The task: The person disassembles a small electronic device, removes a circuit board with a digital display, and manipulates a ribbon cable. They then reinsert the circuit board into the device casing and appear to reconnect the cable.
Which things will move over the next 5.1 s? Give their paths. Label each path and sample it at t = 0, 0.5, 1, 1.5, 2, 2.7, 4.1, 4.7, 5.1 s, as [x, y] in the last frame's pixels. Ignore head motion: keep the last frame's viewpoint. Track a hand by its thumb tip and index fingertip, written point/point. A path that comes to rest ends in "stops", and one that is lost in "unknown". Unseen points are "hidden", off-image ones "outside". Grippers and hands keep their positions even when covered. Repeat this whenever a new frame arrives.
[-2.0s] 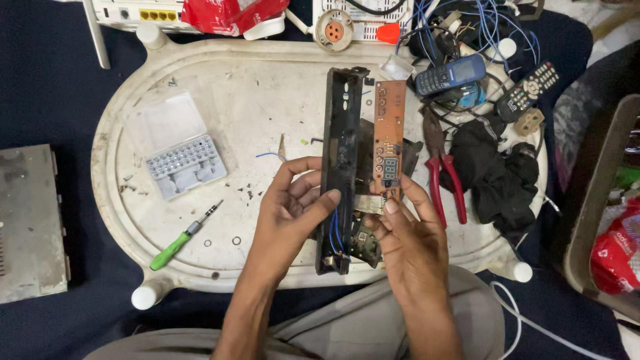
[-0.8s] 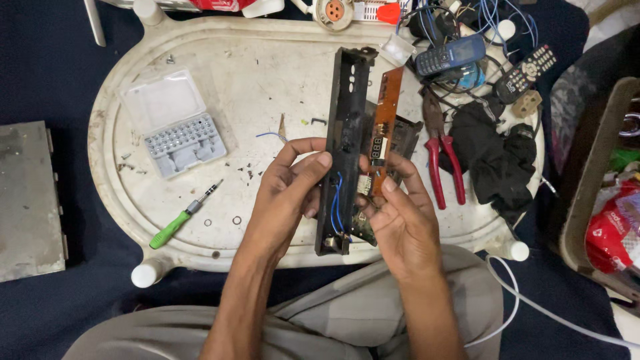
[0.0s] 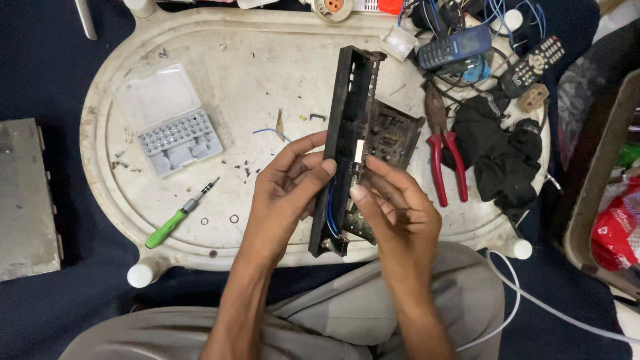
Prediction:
long black plastic panel casing: [340, 152] [340, 153] [341, 155] [341, 149] [340, 149] [338, 152] [331, 159] [330, 163] [331, 157]
circuit board with digital display: [364, 125] [359, 124] [359, 126] [377, 123] [367, 119] [351, 125] [331, 128] [330, 132] [333, 123]
small green board with ribbon cable: [358, 222] [370, 209] [357, 216] [362, 215] [366, 216] [374, 210] [371, 208] [360, 217] [354, 222]
right hand: [358, 194]/[369, 161] [342, 192]/[363, 161] [357, 188]/[369, 160] [388, 177]/[379, 155] [370, 187]/[375, 159] [346, 193]/[362, 161] [345, 198]/[356, 161] [334, 202]/[352, 166] [347, 201]/[352, 174]

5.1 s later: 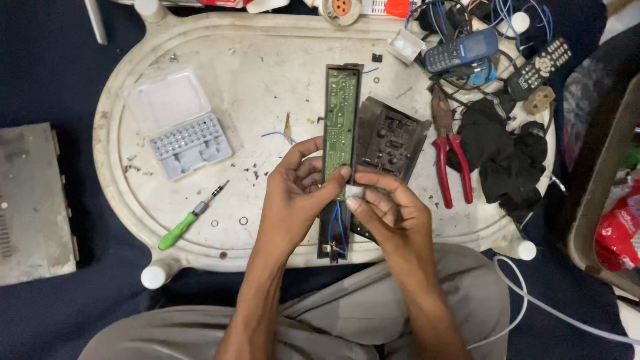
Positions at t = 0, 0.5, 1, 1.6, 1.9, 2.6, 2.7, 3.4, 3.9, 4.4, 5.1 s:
long black plastic panel casing: [338, 163] [347, 174] [347, 181] [363, 219] [357, 216] [369, 217] [368, 218] [356, 225] [353, 229] [349, 239] [349, 238]
circuit board with digital display: [340, 130] [349, 141] [346, 156] [368, 195] [361, 194] [373, 192] [372, 191] [355, 198] [351, 207] [351, 226] [351, 213]
left hand: [343, 177]/[331, 143] [353, 190]/[339, 154] [343, 185]/[338, 161] [359, 211]/[358, 194] [356, 207]/[351, 197] [365, 201]/[363, 192] [363, 204]/[358, 193] [262, 168]/[259, 174] [341, 182]/[338, 166] [353, 172]/[353, 158] [350, 171]/[344, 161]
right hand: [354, 205]/[359, 179] [353, 206]/[367, 179] [355, 212]/[369, 183] [374, 190]/[372, 169] [361, 182]/[354, 167] [372, 189]/[364, 172] [370, 187]/[362, 174] [350, 193]/[345, 179] [344, 202]/[346, 174] [346, 208]/[361, 166] [346, 204]/[359, 164]

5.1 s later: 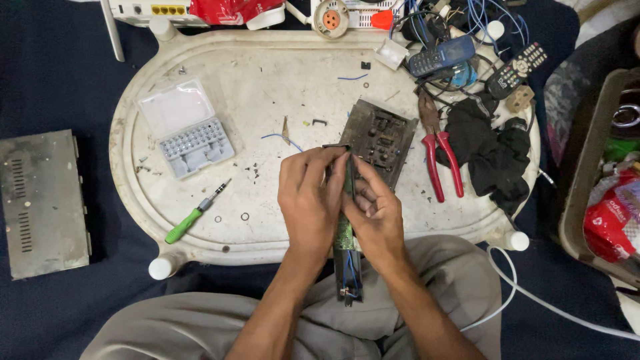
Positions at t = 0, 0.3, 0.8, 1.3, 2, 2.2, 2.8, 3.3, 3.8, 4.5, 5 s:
long black plastic panel casing: [346, 226] [343, 226] [346, 225] [341, 225] [347, 225] [349, 223] [348, 220] [347, 221] [349, 218] [356, 211] [360, 207]
circuit board with digital display: [347, 202] [344, 208] [347, 208] [337, 205] [348, 221] [350, 206] [348, 199] [347, 198] [349, 194] [356, 187] [360, 183]
left hand: [343, 159]/[337, 149] [340, 159]/[331, 156] [348, 165]/[342, 152] [343, 163]/[333, 156] [353, 166]/[352, 147] [350, 165]/[349, 143] [347, 166]/[344, 149] [341, 161]/[334, 147] [322, 150]/[322, 139] [349, 171]/[348, 162] [358, 178]/[358, 166]
right hand: [343, 197]/[355, 160] [338, 204]/[351, 159] [344, 198]/[356, 161] [338, 201]/[350, 159] [346, 196]/[357, 159] [348, 195]/[358, 159] [347, 194]/[357, 156] [343, 193]/[353, 155] [344, 189]/[351, 156] [354, 184]/[377, 156] [360, 183]/[379, 154]

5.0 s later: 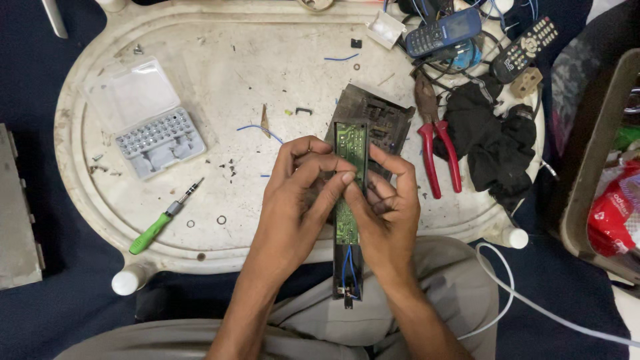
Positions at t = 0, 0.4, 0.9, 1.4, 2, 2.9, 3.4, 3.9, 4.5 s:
long black plastic panel casing: [349, 212] [350, 214] [345, 215] [348, 209] [350, 207] [345, 209] [346, 212] [348, 208] [342, 194]
circuit board with digital display: [349, 185] [348, 186] [341, 185] [344, 182] [344, 180] [341, 180] [342, 182] [345, 178] [339, 169]
left hand: [347, 181]/[347, 167] [349, 184]/[346, 171] [339, 177]/[338, 170] [340, 177]/[341, 167] [350, 183]/[347, 164] [348, 182]/[340, 157] [349, 180]/[344, 162] [345, 173]/[343, 156] [196, 189]/[191, 176]
right hand: [350, 183]/[371, 150] [349, 187]/[370, 150] [340, 192]/[356, 146] [344, 189]/[357, 145] [345, 190]/[360, 140] [343, 195]/[356, 143] [341, 188]/[353, 143] [343, 181]/[357, 139] [333, 172]/[348, 132]

